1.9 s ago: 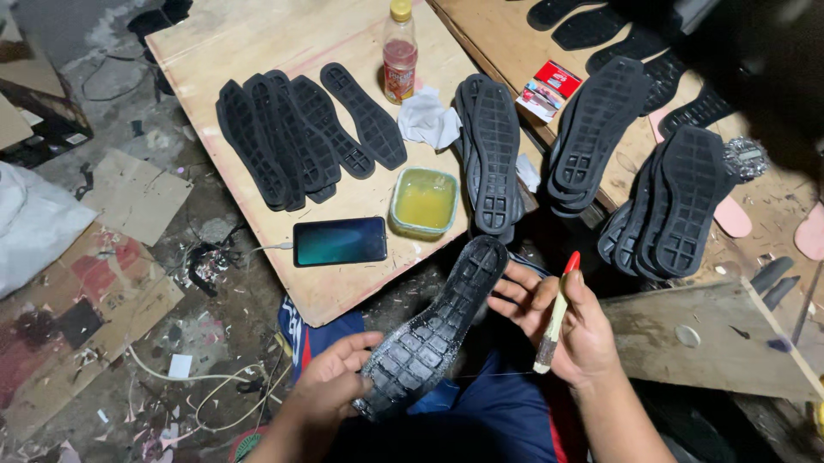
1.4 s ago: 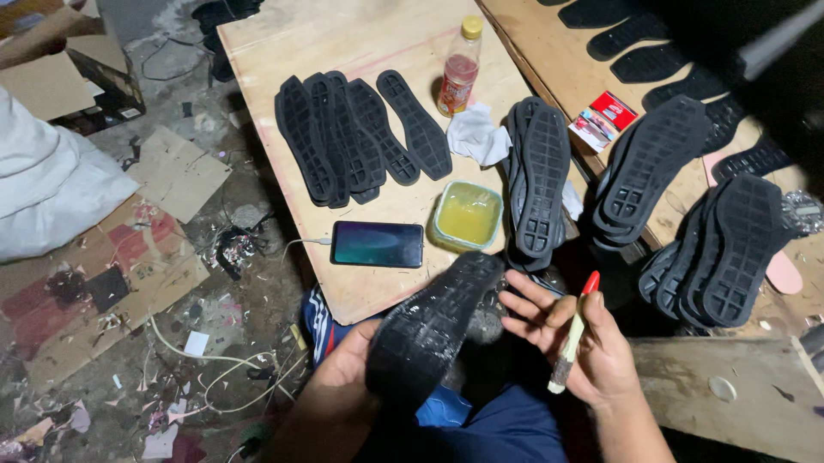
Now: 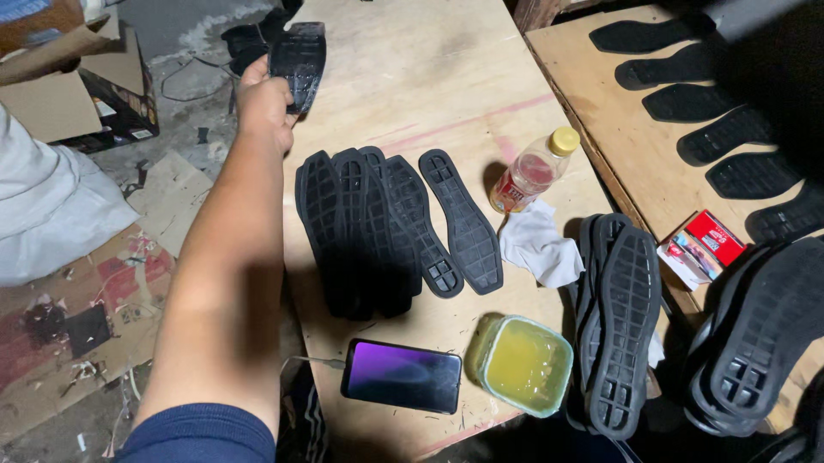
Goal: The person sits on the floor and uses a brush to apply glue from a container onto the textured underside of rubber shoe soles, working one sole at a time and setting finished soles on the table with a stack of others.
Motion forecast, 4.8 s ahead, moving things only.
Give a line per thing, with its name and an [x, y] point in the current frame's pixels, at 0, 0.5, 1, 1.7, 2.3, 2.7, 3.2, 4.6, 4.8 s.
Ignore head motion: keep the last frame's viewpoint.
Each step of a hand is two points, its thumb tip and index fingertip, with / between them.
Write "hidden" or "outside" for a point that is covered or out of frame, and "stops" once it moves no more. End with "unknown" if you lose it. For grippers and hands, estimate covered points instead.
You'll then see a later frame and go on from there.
black rubber shoe sole: [299, 67] [273, 97] [274, 102] [273, 148] stops
black rubber shoe sole: [626, 329] [626, 329] [626, 329] [630, 330] [702, 377] outside outside outside outside
glue brush with red-tipped handle: hidden hidden hidden outside outside [626, 441] [539, 342] outside outside
left hand: [298, 71]/[280, 11] [263, 112]/[264, 88] [260, 128]/[222, 114] outside/[607, 399] outside/[723, 428] outside/[343, 461] outside outside outside

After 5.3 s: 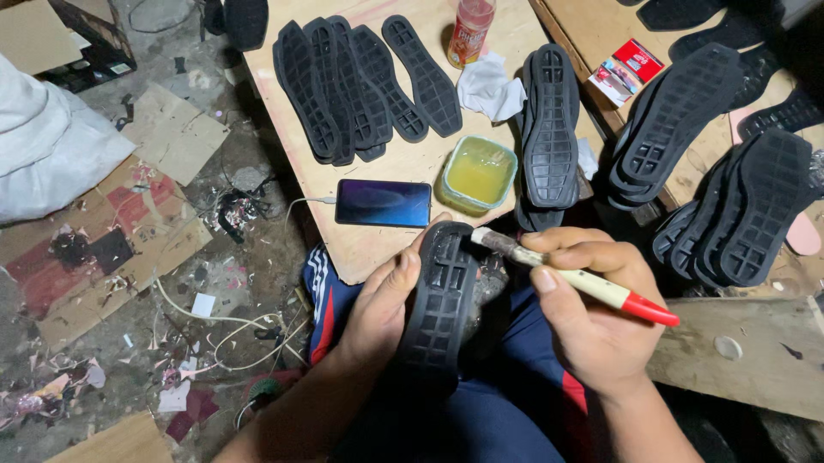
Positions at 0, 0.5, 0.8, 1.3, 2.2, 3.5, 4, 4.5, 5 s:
black rubber shoe sole: [438, 310] [437, 309] [442, 312] [387, 308] [397, 295] [433, 317] [439, 318] [440, 332] [447, 313]
glue brush with red-tipped handle: [573, 277] [545, 322] [573, 277] [539, 161] [544, 201] [557, 339] [566, 327] [596, 281] [517, 339]
left hand: [409, 249]/[454, 220] [405, 251]/[448, 225] [416, 249]/[459, 224] [349, 228]/[416, 244] [364, 326]/[414, 241] [404, 340]/[458, 237] [407, 348]/[461, 245] [409, 359]/[474, 255] [412, 353]/[471, 243]
right hand: [542, 275]/[561, 263] [516, 310]/[530, 298] [523, 272]/[542, 258] [518, 166]/[526, 162] [543, 188]/[538, 187] [522, 341]/[535, 320] [528, 319]/[546, 301] [559, 280]/[575, 262] [494, 315]/[507, 301]

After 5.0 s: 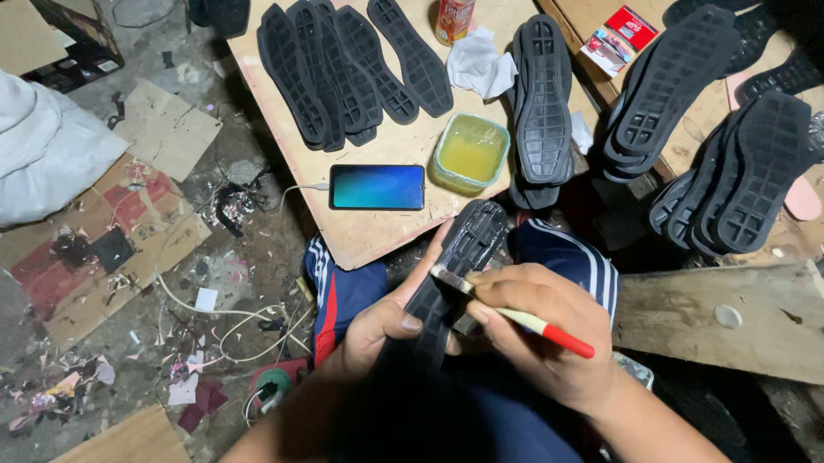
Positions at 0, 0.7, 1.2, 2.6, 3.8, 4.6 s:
black rubber shoe sole: [440, 291] [361, 302] [380, 264] [464, 264] [502, 255] [447, 240]
glue brush with red-tipped handle: [511, 313] [489, 147] [536, 170] [570, 349] [627, 328] [560, 362]
left hand: [406, 330]/[463, 221] [319, 293]/[386, 256] [330, 292]/[409, 222] [416, 262]/[487, 219] [453, 270]/[530, 220] [402, 251]/[473, 215]
right hand: [488, 291]/[499, 276] [480, 158]/[487, 144] [527, 161]/[526, 162] [535, 350]/[546, 331] [577, 320]/[588, 301] [502, 350]/[510, 331]

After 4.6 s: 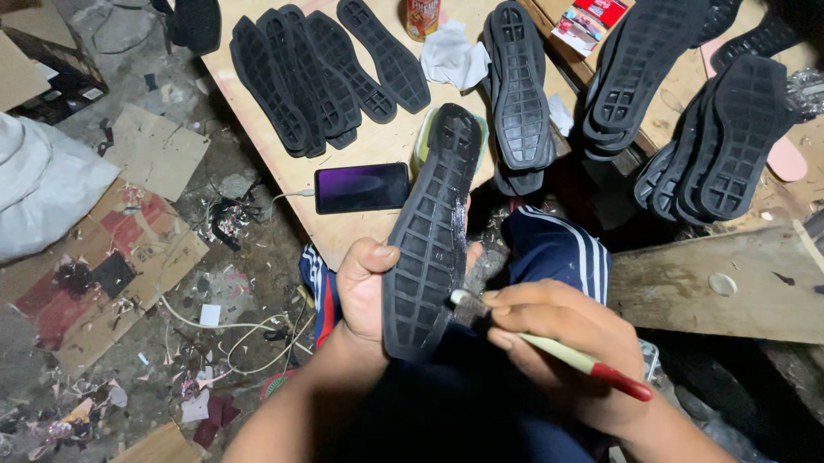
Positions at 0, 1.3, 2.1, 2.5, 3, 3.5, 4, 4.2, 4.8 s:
black rubber shoe sole: [430, 234] [375, 262] [388, 263] [369, 254] [393, 213] [400, 190] [405, 181] [429, 191] [459, 211]
glue brush with red-tipped handle: [548, 345] [489, 148] [569, 142] [529, 185] [528, 260] [531, 320] [503, 355] [530, 339] [504, 322]
left hand: [385, 249]/[454, 207] [328, 288]/[398, 212] [345, 276]/[410, 214] [322, 265]/[390, 199] [358, 229]/[404, 163] [366, 216]/[382, 126] [366, 196]/[377, 115] [387, 197]/[408, 124] [415, 209]/[450, 145]
right hand: [492, 337]/[496, 318] [477, 155]/[482, 143] [564, 145]/[555, 133] [537, 175]/[518, 180] [502, 270]/[508, 253] [488, 318]/[494, 300] [464, 349]/[474, 327] [489, 344]/[494, 317] [478, 338]/[470, 315]

